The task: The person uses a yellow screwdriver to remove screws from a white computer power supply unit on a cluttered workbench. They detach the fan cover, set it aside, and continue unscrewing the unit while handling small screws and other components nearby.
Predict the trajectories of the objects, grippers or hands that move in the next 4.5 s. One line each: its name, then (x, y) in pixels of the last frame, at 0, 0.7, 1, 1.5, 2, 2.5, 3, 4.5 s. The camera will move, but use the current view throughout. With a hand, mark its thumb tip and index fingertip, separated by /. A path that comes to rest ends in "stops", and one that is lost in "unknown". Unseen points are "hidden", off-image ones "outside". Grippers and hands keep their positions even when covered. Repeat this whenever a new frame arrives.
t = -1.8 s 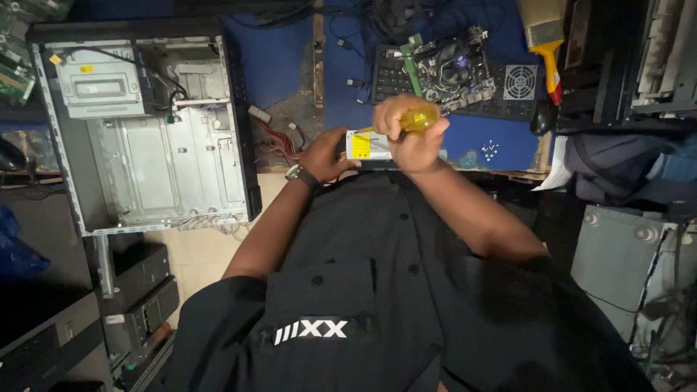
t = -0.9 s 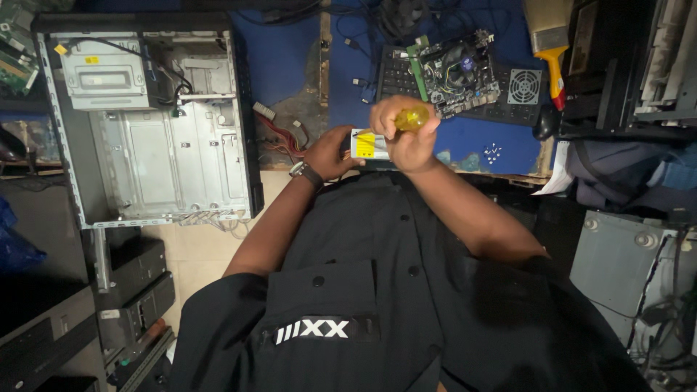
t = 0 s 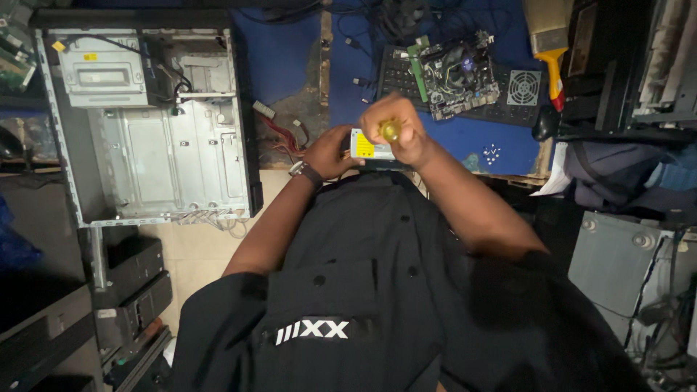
yellow screwdriver: (388, 131) (393, 135) (394, 135) (389, 140) (370, 148) (372, 141) (380, 140) (359, 142)
right hand: (416, 136)/(393, 142) (426, 135)/(395, 149) (428, 135)/(395, 148) (422, 140)/(392, 152) (390, 148)/(366, 153) (389, 148)/(362, 150) (397, 143)/(374, 151) (379, 135)/(350, 155)

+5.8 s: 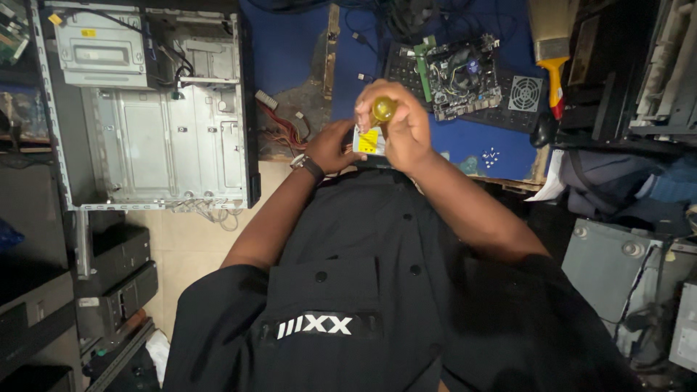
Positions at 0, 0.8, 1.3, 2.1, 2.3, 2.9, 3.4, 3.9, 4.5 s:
yellow screwdriver: (381, 111) (398, 114) (376, 133) (382, 132) (429, 134) (515, 194) (506, 196) (511, 195) (566, 177)
right hand: (403, 113)/(362, 109) (371, 113)/(381, 114) (366, 140)/(360, 125) (370, 137)/(369, 123) (417, 137)/(420, 127) (513, 162)/(513, 166) (506, 163)/(504, 162) (513, 164)/(511, 164) (574, 166)/(562, 175)

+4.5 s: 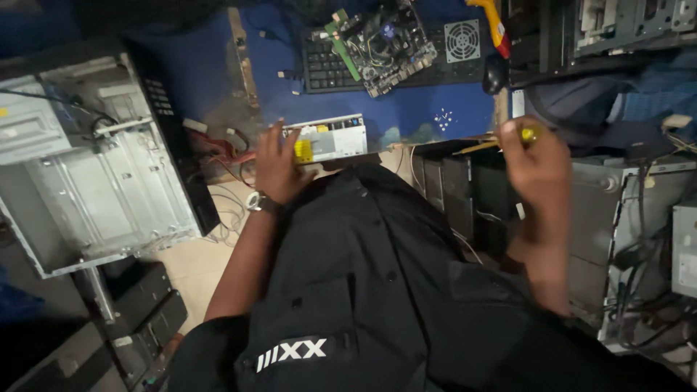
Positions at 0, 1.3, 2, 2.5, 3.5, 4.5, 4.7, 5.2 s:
yellow screwdriver: (506, 139) (415, 177) (398, 171) (401, 183) (408, 174) (392, 129) (415, 133) (424, 129)
power supply with yellow label: (327, 140) (323, 131) (212, 38) outside outside stops
left hand: (314, 172)/(297, 128) (298, 153)/(287, 118) (191, 39)/(197, 55) outside outside (374, 161)/(370, 161) (392, 155)/(389, 155) (396, 141)/(388, 144)
right hand: (509, 128)/(505, 137) (414, 171)/(417, 168) (393, 165)/(396, 164) (396, 175)/(399, 177) (405, 176)/(408, 168) (461, 175)/(462, 157) (481, 180)/(485, 165) (687, 282)/outside

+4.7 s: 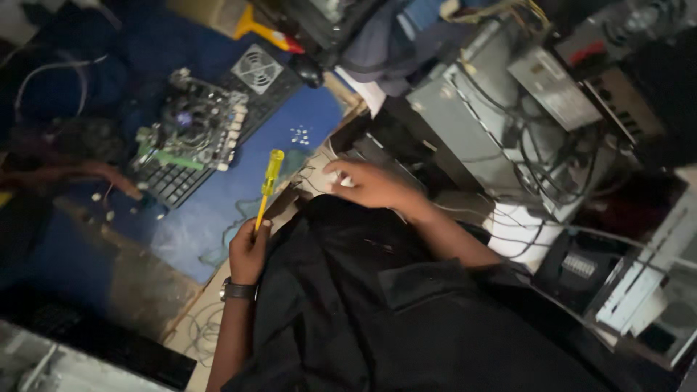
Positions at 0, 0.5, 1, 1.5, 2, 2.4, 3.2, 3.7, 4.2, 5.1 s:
yellow screwdriver: (268, 191) (273, 180) (273, 181) (271, 176) (272, 173) (268, 175) (49, 253) (18, 352) (68, 283) (60, 269)
power supply with hexagonal fan vent: (553, 89) (553, 89) (522, 92) (524, 85) (516, 90) (490, 101) (171, 258) (148, 284) (173, 253) (122, 288)
left hand: (266, 224)/(267, 223) (260, 210)/(259, 215) (263, 210)/(262, 210) (264, 210)/(267, 209) (266, 210)/(267, 207) (263, 212)/(265, 210) (136, 273)/(125, 259) (107, 326)/(86, 332) (123, 289)/(118, 288) (94, 272)/(93, 265)
right hand: (332, 189)/(327, 173) (530, 121)/(568, 132) (536, 98)/(576, 94) (537, 92)/(570, 82) (521, 111)/(550, 115) (494, 122)/(539, 110) (213, 271)/(189, 194) (187, 274)/(141, 241) (209, 245)/(174, 211) (34, 308)/outside

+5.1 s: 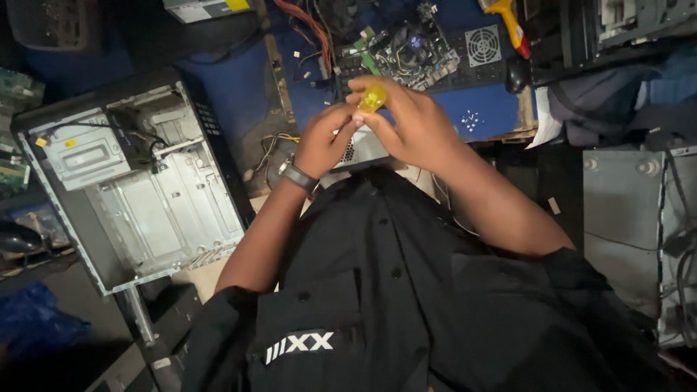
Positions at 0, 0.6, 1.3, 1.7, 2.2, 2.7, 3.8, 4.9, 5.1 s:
yellow screwdriver: (370, 102) (369, 107) (364, 122) (360, 114) (362, 114) (365, 113) (367, 134) (364, 115) (364, 112)
left hand: (360, 121)/(360, 115) (360, 124)/(361, 114) (355, 130)/(355, 116) (344, 169)/(331, 125) (349, 172)/(334, 130) (359, 126)/(357, 121) (355, 132)/(351, 118) (341, 128)/(349, 113) (353, 126)/(348, 111)
right hand: (361, 116)/(358, 79) (360, 121)/(356, 86) (354, 139)/(348, 104) (357, 113)/(351, 118) (354, 123)/(369, 133) (373, 80)/(353, 116) (336, 125)/(353, 141) (343, 100)/(343, 106) (325, 142)/(356, 106)

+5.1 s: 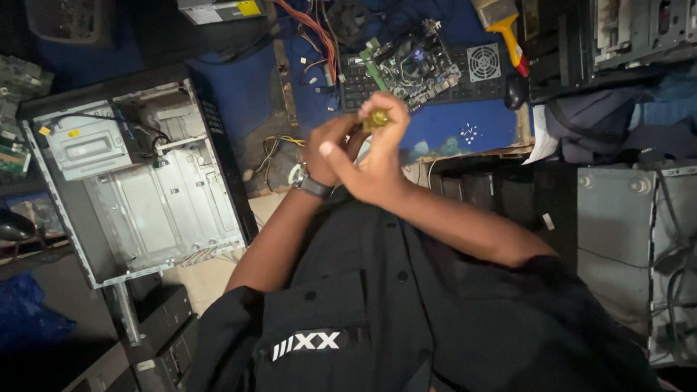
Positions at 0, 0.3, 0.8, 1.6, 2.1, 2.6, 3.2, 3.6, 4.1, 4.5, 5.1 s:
yellow screwdriver: (376, 119) (374, 120) (372, 121) (363, 117) (357, 114) (354, 122) (352, 132) (350, 138) (340, 113) (347, 122) (359, 119)
left hand: (363, 133)/(359, 118) (361, 139)/(364, 124) (359, 130)/(353, 122) (356, 136)/(357, 123) (354, 129)/(350, 116) (354, 131)/(351, 124) (354, 137)/(353, 142) (354, 139)/(349, 120) (352, 130)/(340, 117) (345, 138)/(342, 130) (341, 139)/(343, 119)
right hand: (337, 143)/(370, 111) (363, 112)/(391, 133) (344, 128)/(356, 117) (346, 104)/(356, 123) (340, 126)/(352, 106) (347, 92)/(351, 117) (339, 128)/(366, 139) (326, 146)/(342, 136) (329, 126)/(329, 112) (321, 124)/(340, 116) (345, 145)/(333, 109)

